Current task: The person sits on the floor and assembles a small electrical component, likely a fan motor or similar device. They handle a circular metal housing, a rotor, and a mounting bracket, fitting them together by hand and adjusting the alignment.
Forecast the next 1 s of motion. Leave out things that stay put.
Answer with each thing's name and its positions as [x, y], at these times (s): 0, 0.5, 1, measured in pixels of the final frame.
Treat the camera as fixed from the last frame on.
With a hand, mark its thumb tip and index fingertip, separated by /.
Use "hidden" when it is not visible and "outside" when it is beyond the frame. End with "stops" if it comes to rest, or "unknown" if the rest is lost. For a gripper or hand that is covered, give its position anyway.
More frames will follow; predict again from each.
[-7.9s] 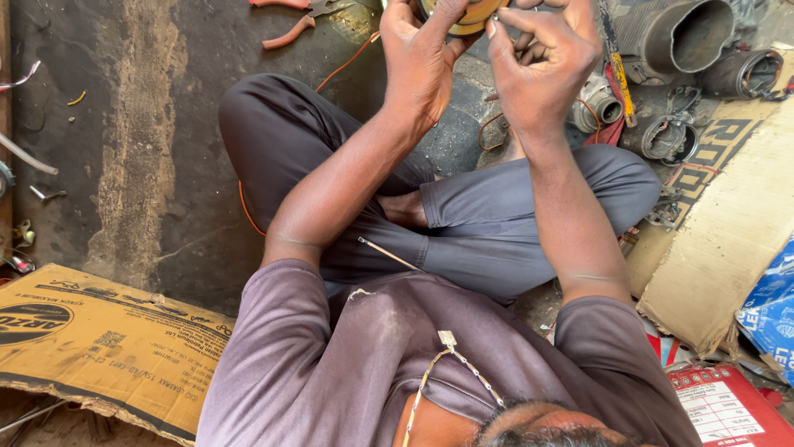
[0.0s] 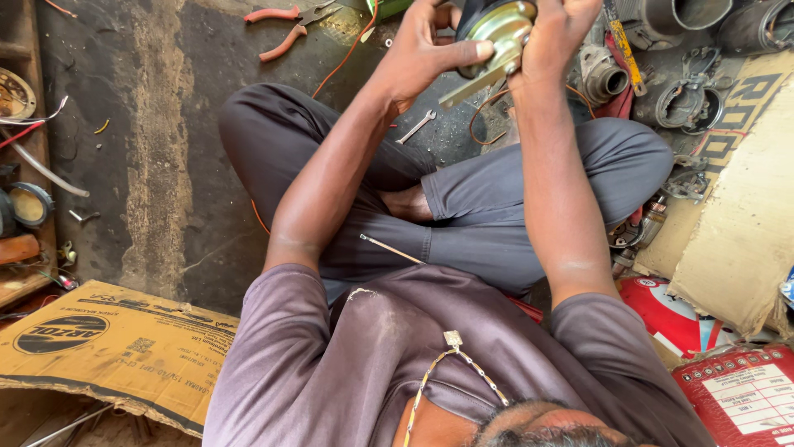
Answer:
round brass-coloured horn with mounting bracket: [496, 35] [480, 45] [468, 37]
left hand: [483, 51]/[474, 9] [476, 64]/[489, 9] [462, 38]/[471, 4]

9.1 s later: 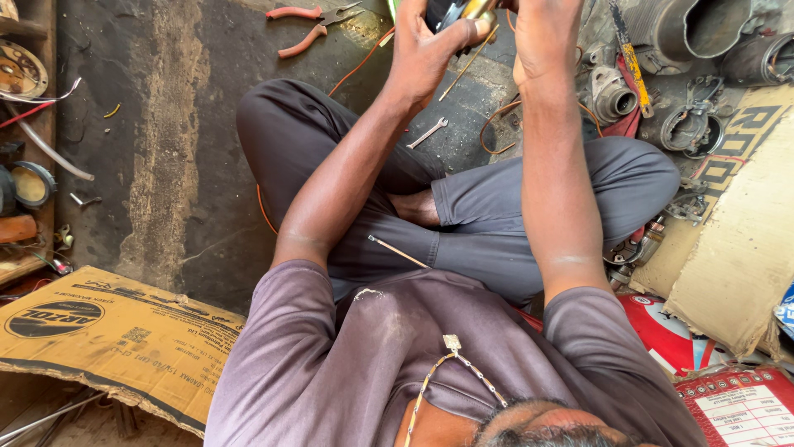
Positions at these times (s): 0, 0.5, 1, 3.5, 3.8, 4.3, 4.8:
round brass-coloured horn with mounting bracket: [462, 15] [435, 15] [429, 10] [425, 0] outside stops
thin orange wire: [509, 106] [509, 106] [509, 106] [556, 92] stops
left hand: [477, 25]/[470, 5] outside outside outside outside unknown

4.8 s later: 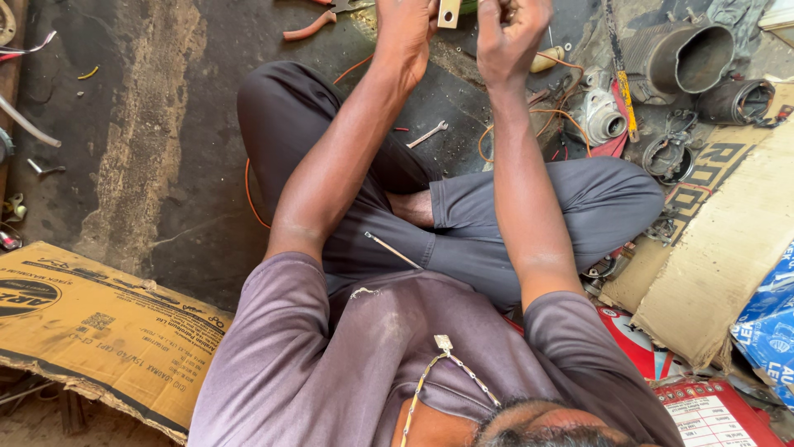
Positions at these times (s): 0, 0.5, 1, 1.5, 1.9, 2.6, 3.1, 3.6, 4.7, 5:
round brass-coloured horn with mounting bracket: [450, 6] [452, 8] [451, 14] [449, 20] [452, 18] [495, 19] [453, 5] [446, 1] [456, 3] [457, 3]
right hand: outside/[497, 20] outside/[493, 9] [477, 44]/[472, 35] [467, 45]/[468, 42] [483, 40]/[484, 37] [487, 43]/[494, 30] outside outside outside outside

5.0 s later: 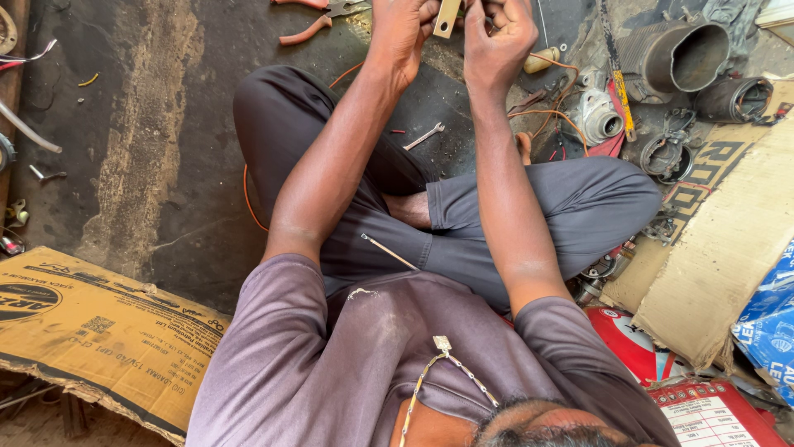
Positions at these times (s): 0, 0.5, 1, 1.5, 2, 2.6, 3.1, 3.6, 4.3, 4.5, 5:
round brass-coloured horn with mounting bracket: [449, 9] [451, 9] [452, 10] [451, 10] [450, 11] [450, 11] [454, 8] [455, 2] outside outside outside
left hand: outside outside/[422, 1] outside/[427, 0] outside/[418, 3] outside/[420, 2] outside/[419, 1] outside outside outside outside outside

